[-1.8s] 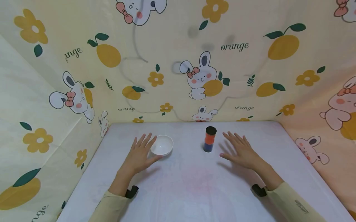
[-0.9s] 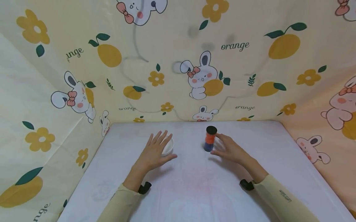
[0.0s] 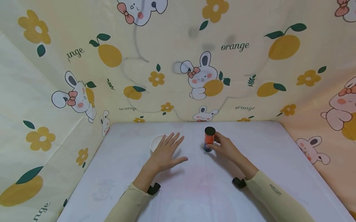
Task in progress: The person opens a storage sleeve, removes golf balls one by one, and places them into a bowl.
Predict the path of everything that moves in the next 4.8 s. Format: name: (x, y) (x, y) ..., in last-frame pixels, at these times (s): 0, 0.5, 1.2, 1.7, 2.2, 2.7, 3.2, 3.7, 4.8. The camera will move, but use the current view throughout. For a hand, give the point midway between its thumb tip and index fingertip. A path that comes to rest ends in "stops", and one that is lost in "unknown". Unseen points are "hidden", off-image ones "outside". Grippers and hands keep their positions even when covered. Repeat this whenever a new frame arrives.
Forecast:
clear plastic storage sleeve: (209, 141) (206, 145) (207, 152) (206, 154) (205, 159) stops
black round cap: (210, 131) (203, 139) (198, 147) (195, 151) (192, 156) stops
orange golf ball: (210, 137) (205, 144) (203, 150) (201, 153) (200, 157) stops
orange golf ball: (209, 141) (208, 147) (208, 152) (207, 156) stops
blue golf ball: (207, 147) (210, 151) (215, 154) (214, 156) (213, 160) stops
left hand: (189, 147) (190, 148) (196, 149) (199, 153) (198, 157) (196, 158) (196, 157) (199, 155) (196, 158)
right hand: (211, 141) (209, 148) (209, 153) (209, 156) (207, 160) (206, 162) (207, 160) (210, 158) (209, 162)

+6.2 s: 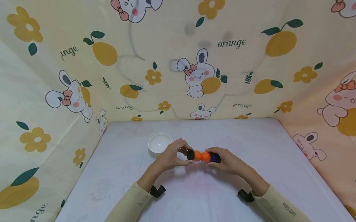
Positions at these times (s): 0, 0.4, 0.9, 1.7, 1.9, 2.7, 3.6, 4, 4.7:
black round cap: (190, 155) (191, 155) (190, 154) (186, 158) (185, 160) (184, 167) (181, 169) stops
left hand: (195, 157) (195, 157) (194, 156) (190, 159) (190, 161) (188, 168) (184, 169) (188, 161) (194, 155)

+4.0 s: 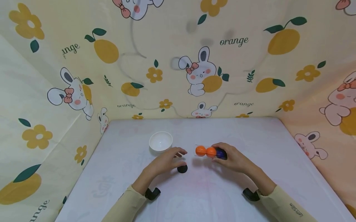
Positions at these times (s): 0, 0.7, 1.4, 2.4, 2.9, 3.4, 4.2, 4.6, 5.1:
orange golf ball: (201, 150) (197, 153) (196, 152) (193, 152) (192, 152) (190, 152) (189, 152) (185, 148) (176, 143)
orange golf ball: (211, 152) (208, 153) (206, 152) (206, 152) (206, 152) (202, 152) stops
blue golf ball: (220, 154) (218, 155) (216, 153) (217, 153) (216, 152) (213, 152) (213, 152) (217, 154) (218, 156)
left hand: (189, 159) (195, 154) (194, 153) (195, 152) (195, 153) (194, 153) (193, 152) (189, 149) (181, 145)

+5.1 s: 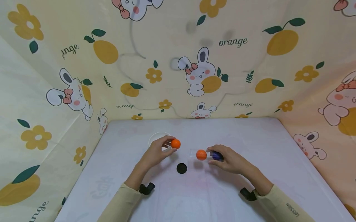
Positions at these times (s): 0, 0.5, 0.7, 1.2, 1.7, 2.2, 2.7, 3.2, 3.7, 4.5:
orange golf ball: (176, 144) (168, 142) (166, 142) (163, 143) (160, 144) stops
left hand: (180, 145) (173, 143) (171, 143) (167, 144) (166, 143) (170, 144) (178, 146) (187, 151) (193, 154) (194, 155)

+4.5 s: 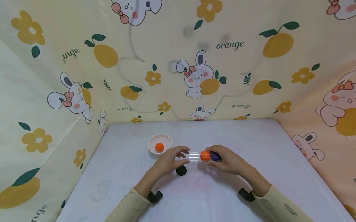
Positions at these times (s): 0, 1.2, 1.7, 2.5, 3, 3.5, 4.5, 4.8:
orange golf ball: (205, 156) (205, 156) (198, 157) (190, 157) (187, 155) (183, 152) (170, 145) (168, 144)
blue golf ball: (215, 157) (215, 157) (209, 157) (200, 156) stops
left hand: (193, 156) (194, 157) (193, 157) (193, 157) (191, 156) (187, 153) (173, 146) (172, 145)

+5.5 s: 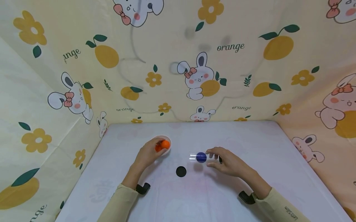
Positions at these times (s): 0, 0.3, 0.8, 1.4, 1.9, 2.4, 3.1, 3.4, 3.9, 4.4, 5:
blue golf ball: (201, 157) (201, 157) (201, 157) (201, 157) (200, 158) (199, 158) (196, 158) (190, 158) (188, 157) (184, 155) (176, 151)
left hand: (170, 145) (169, 144) (176, 146) (186, 153) (191, 157) (192, 158) (192, 158) (192, 158) (191, 158) (187, 156) (179, 151)

